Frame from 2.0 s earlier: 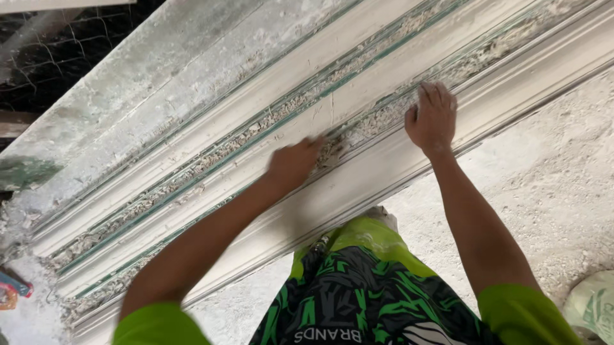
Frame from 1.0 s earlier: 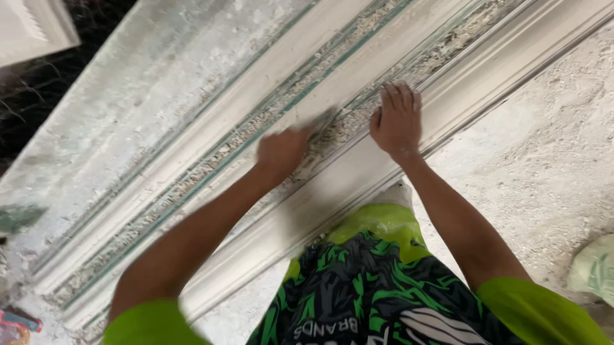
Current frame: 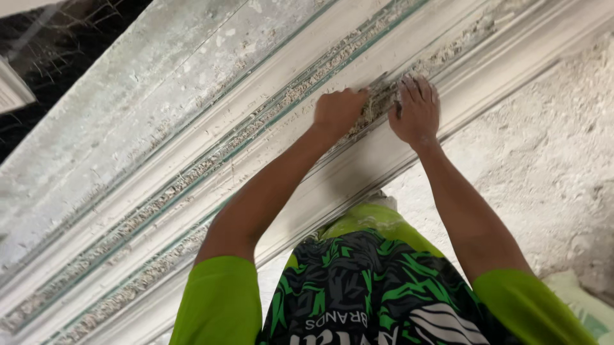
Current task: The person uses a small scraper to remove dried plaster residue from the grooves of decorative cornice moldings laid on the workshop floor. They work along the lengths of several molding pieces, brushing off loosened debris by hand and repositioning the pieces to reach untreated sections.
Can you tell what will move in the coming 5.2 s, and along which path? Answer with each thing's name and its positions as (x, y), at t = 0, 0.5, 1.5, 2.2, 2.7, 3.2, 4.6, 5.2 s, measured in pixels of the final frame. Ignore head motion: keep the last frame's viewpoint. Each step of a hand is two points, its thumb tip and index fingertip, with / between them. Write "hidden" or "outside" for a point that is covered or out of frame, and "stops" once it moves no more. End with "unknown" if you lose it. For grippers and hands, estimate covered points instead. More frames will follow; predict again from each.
small metal scraper: (372, 86) (302, 141) (382, 83) (377, 87) (395, 76) (400, 92) (396, 104) (376, 111)
long cornice molding with green edges: (288, 136) (288, 136) (288, 136) (288, 136) (288, 136) (288, 136) (288, 136) (385, 30)
left hand: (352, 104)/(366, 91) (289, 152)/(293, 140) (365, 95)/(374, 81) (351, 109)/(362, 92) (370, 99)/(382, 77) (399, 108)/(401, 86) (398, 130)/(395, 114) (362, 136)/(374, 117)
right hand: (394, 99)/(400, 78) (389, 107)/(399, 86) (480, 37)/(487, 8) (485, 33)/(491, 2) (486, 35)/(490, 7) (485, 34)/(489, 5) outside outside

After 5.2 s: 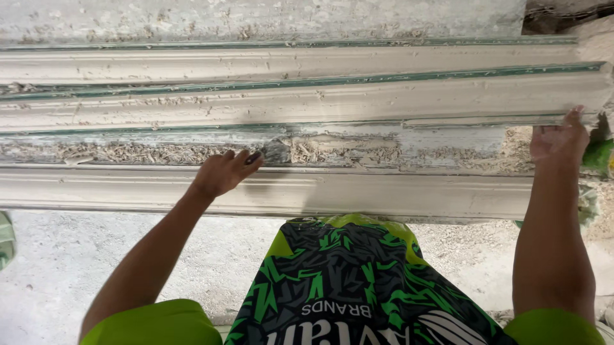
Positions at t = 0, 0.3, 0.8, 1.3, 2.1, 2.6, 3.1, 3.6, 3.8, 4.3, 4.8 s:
small metal scraper: (267, 153) (287, 151) (343, 148) (411, 161) (309, 159) (346, 157) (366, 151) (389, 144) (393, 142) (373, 148) (377, 152)
long cornice molding with green edges: (288, 105) (294, 106) (307, 106) (313, 109) (299, 129) stops
left hand: (241, 165)/(258, 158) (267, 164)/(281, 158) (333, 163)/(329, 150) (383, 167)/(404, 165) (298, 172)/(308, 161) (330, 171)/(337, 160) (352, 157)/(361, 151) (364, 141)/(369, 141) (379, 140)/(382, 142) (354, 156)/(369, 143) (356, 156)/(371, 144)
right hand: (583, 103)/(566, 104) (584, 107)/(574, 105) (587, 108)/(576, 103) (587, 109)/(586, 113) (549, 148)/(587, 147) (530, 153)/(566, 144) (528, 155)/(562, 149) (520, 153)/(555, 154) (519, 152)/(563, 150) (514, 154)/(557, 156) (513, 155)/(554, 156)

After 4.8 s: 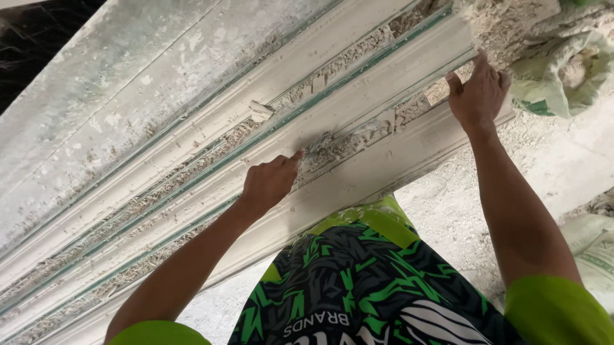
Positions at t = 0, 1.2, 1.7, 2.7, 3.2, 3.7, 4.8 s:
small metal scraper: (312, 150) (343, 127) (351, 126) (417, 80) (376, 106) (434, 84) (464, 27)
left hand: (296, 166)/(303, 147) (319, 149)/(328, 130) (325, 150)/(332, 128) (399, 98)/(408, 77) (352, 131)/(364, 104) (409, 107)/(412, 94) (454, 43)/(465, 27)
right hand: (445, 69)/(486, 43) (446, 62)/(482, 39) (446, 67)/(484, 43) (445, 71)/(477, 45) (443, 71)/(472, 51) (452, 71)/(473, 49) (458, 70)/(459, 65)

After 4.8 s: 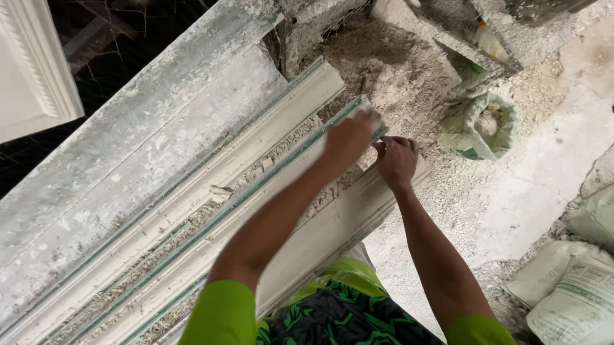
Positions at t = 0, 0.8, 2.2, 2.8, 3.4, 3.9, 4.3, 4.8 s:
small metal scraper: (372, 115) (264, 58) (385, 144) (356, 167) (356, 175) (374, 159) (334, 122) (338, 137)
long cornice molding with green edges: (230, 230) (230, 230) (230, 230) (230, 230) (230, 230) (230, 230) (230, 230) (221, 251)
long cornice molding with grey edges: (293, 257) (293, 257) (280, 261) (274, 268) (275, 269) (272, 275) (235, 306) (235, 306)
left hand: (368, 126)/(373, 114) (256, 75)/(256, 72) (384, 169)/(378, 160) (363, 186)/(359, 173) (365, 183)/(362, 171) (380, 183)/(376, 161) (324, 145)/(317, 134) (324, 155)/(316, 144)
right hand: (380, 142)/(381, 138) (384, 150)/(388, 149) (404, 139)/(402, 129) (403, 132)/(400, 125) (405, 133)/(402, 126) (405, 133)/(403, 125) (408, 114)/(408, 97) (406, 115)/(385, 116)

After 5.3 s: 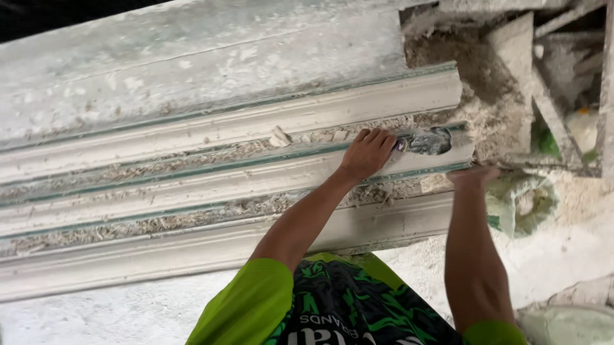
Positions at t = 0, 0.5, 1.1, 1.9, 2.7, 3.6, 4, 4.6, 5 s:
small metal scraper: (414, 142) (258, 180) (220, 223) (201, 236) outside outside outside outside outside
long cornice molding with green edges: (235, 186) outside stops
small white plaster chunk: (279, 137) (279, 137) (295, 125) hidden hidden hidden hidden hidden hidden
left hand: (393, 149)/(394, 137) (257, 197)/(248, 190) (226, 238)/(213, 235) (209, 248)/(200, 246) outside outside outside outside outside
right hand: (500, 158)/(472, 139) (342, 124)/(338, 110) (292, 122)/(293, 109) (308, 120)/(306, 140) (72, 321)/(82, 311) outside outside outside outside

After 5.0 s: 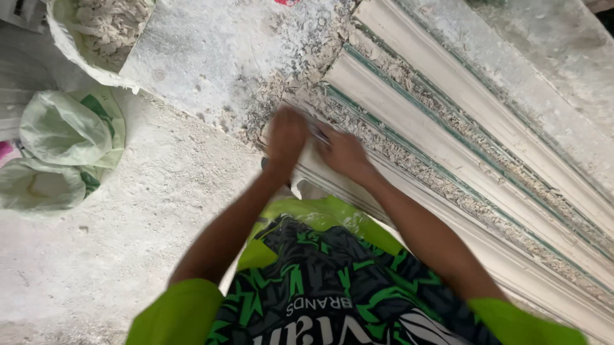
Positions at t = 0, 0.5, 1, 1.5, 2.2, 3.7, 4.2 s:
small metal scraper: (315, 130) (319, 131) (340, 127) (366, 147) (309, 110) (240, 116) (229, 175)
left hand: (290, 125)/(292, 110) (298, 128)/(294, 109) (300, 129)/(290, 106) (300, 127)/(290, 103) (299, 131)/(290, 107) (256, 125)/(257, 118) (228, 189)/(222, 159)
right hand: (317, 145)/(315, 124) (320, 144)/(316, 125) (352, 140)/(345, 140) (371, 153)/(361, 152) (319, 118)/(311, 119) (267, 168)/(260, 137) (355, 161)/(354, 149)

